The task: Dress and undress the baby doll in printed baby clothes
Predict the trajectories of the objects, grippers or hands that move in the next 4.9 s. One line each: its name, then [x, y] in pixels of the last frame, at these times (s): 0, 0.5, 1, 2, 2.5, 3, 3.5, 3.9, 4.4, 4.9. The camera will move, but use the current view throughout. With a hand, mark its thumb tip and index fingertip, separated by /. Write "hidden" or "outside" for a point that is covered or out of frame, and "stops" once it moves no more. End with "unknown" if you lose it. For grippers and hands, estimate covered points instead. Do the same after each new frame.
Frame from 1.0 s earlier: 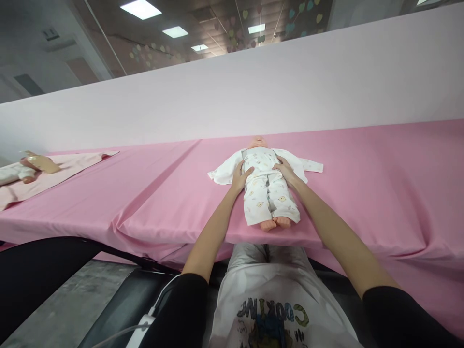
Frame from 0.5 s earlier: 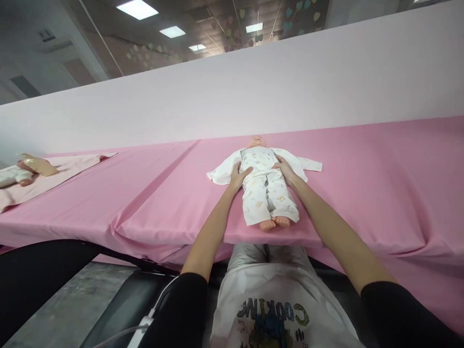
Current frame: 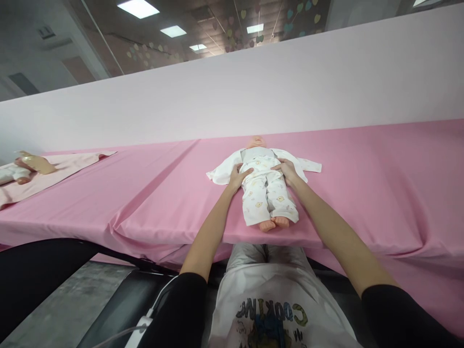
white printed baby pants: [266, 191] [266, 192] [266, 193] [267, 196] [268, 196] [270, 201] [271, 203] [273, 212] [277, 228] [283, 233]
left hand: [253, 169]/[244, 164] [251, 170]/[244, 176] [248, 173]/[244, 176] [257, 187]/[246, 177] [254, 186]/[251, 183] [268, 229]/[251, 184] [277, 230]/[259, 189] [275, 231]/[261, 207] [270, 234]/[267, 230] [276, 236]/[272, 238]
right hand: [273, 167]/[274, 161] [274, 165]/[275, 167] [275, 168]/[273, 171] [274, 187]/[278, 177] [276, 182]/[284, 183] [278, 216]/[276, 182] unknown

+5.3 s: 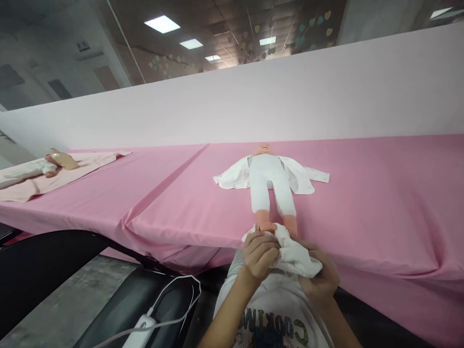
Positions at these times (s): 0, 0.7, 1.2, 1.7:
white printed baby pants: [293, 254] [305, 333] [299, 314] [296, 304]
left hand: [275, 253]/[280, 257] outside/[276, 347] [273, 306]/[276, 291] [273, 275]/[261, 276]

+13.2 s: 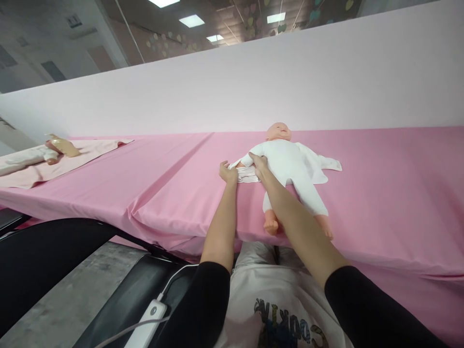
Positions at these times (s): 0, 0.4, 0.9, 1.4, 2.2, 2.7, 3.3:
white long-sleeved baby shirt: [312, 164] [314, 164] [317, 165] [317, 167] [323, 166] [322, 164] [326, 166]
left hand: [232, 171]/[228, 162] [232, 171]/[235, 164] [238, 170]/[238, 164] [247, 164]/[243, 159] [249, 163]/[248, 159] unknown
right hand: [249, 152]/[255, 154] [255, 149]/[260, 151] [260, 143]/[261, 150] [254, 144]/[254, 145] [300, 150]/[295, 150] [304, 151]/[298, 155] [306, 157]/[305, 157]

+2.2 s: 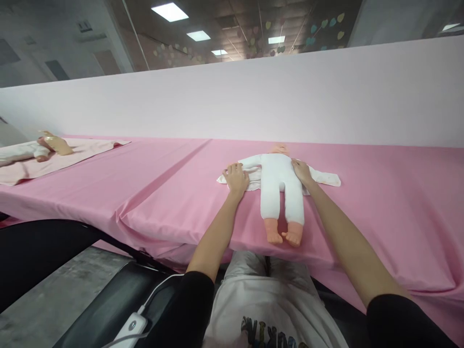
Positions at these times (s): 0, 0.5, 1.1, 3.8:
baby doll with white cloth body: [281, 174] [280, 176] [280, 174] [254, 172]
right hand: [293, 162]/[288, 161] [297, 163]/[291, 166] [299, 169]/[298, 169] unknown

